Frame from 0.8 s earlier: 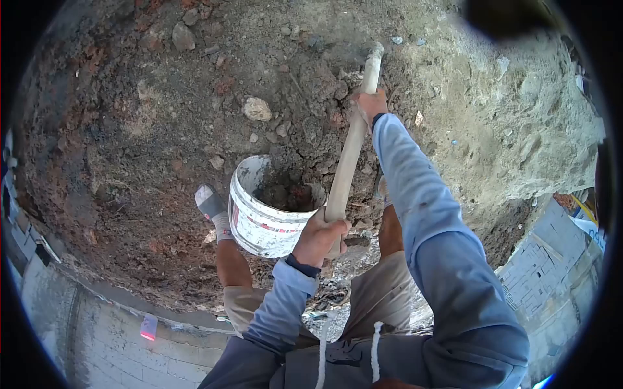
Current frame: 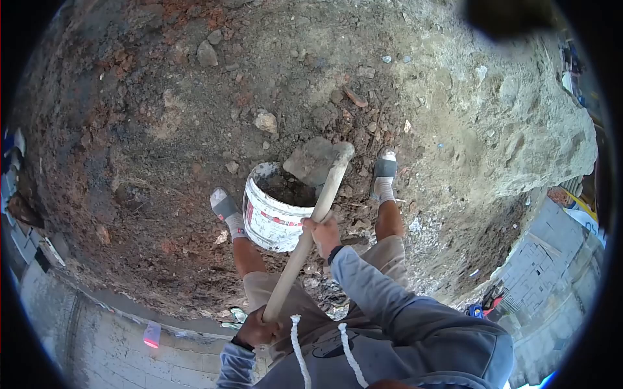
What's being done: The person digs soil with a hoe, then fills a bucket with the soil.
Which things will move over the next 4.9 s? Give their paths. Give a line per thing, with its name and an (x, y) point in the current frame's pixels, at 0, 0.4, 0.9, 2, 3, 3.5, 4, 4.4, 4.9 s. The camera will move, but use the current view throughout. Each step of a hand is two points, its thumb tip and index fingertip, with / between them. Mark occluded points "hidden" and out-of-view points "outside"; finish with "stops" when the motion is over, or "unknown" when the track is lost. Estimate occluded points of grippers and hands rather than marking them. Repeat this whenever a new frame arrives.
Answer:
wooden-handled hoe: (316, 219) (408, 98) (341, 156) (366, 84) (299, 227) (335, 177) (278, 172) (288, 189) (278, 232)
left hand: (280, 327)/(281, 314) (404, 153)/(402, 151) (339, 227)/(339, 228) (353, 151)/(349, 151) (286, 312)/(286, 307) (298, 277)/(297, 265) (300, 250)/(304, 254) (302, 264)/(303, 267) (267, 307)/(269, 304)
right hand: (303, 221)/(313, 214) (404, 63)/(407, 67) (334, 128)/(351, 125) (373, 34)/(378, 37) (296, 205)/(306, 199) (326, 167)/(339, 156) (270, 153)/(282, 145) (281, 164)/(287, 164) (280, 201)/(287, 197)

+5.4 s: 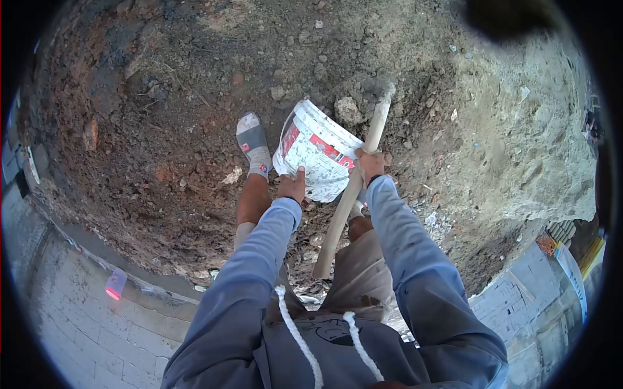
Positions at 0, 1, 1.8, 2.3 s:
wooden-handled hoe: (358, 175) (328, 237) (431, 239) (427, 234)
white plastic bucket: (316, 151) (304, 207) (328, 213) (341, 214)
left hand: (302, 168)/(283, 175) (278, 242)/(281, 243) (317, 236)/(317, 243) (341, 224)/(342, 228)
right hand: (356, 149)/(362, 152) (308, 260)/(319, 251) (429, 234)/(429, 228) (425, 254)/(429, 248)

